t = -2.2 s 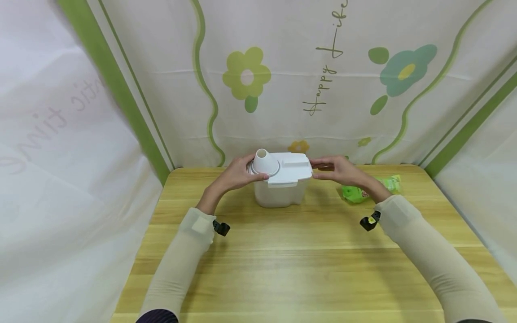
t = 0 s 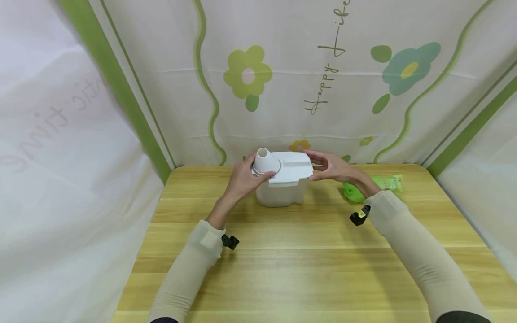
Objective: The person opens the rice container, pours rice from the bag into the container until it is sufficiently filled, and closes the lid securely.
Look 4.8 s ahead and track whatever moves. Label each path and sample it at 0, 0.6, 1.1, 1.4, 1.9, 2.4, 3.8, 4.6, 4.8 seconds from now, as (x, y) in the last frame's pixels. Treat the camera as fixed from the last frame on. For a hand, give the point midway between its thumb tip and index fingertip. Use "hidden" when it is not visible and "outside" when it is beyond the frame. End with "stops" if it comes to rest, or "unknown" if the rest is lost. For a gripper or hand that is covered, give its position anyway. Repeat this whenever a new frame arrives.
left hand: (268, 162) (262, 157) (261, 154) (263, 156) (267, 165) stops
right hand: (307, 164) (309, 174) (302, 186) (300, 181) (292, 179) (288, 181) (300, 169) (298, 171) (296, 171)

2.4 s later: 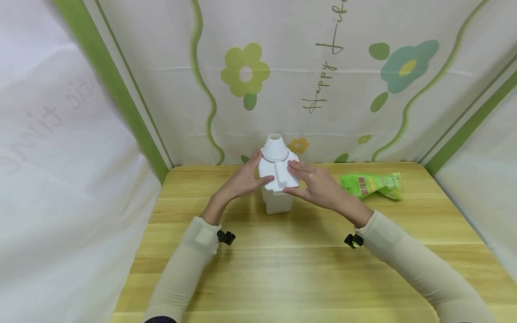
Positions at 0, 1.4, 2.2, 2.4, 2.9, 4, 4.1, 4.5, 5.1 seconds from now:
right hand: (287, 180) (299, 168) (296, 170) (295, 170) (295, 169) (280, 144) (277, 144) (276, 146) (288, 148)

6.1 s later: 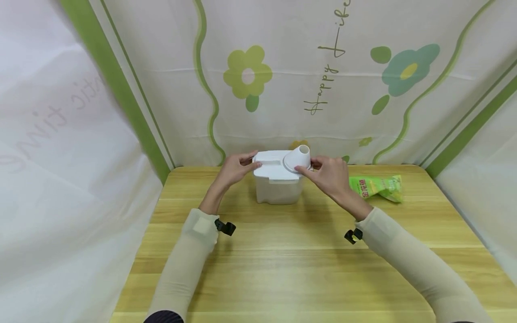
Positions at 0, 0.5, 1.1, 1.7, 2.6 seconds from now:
right hand: (302, 166) (311, 167) stops

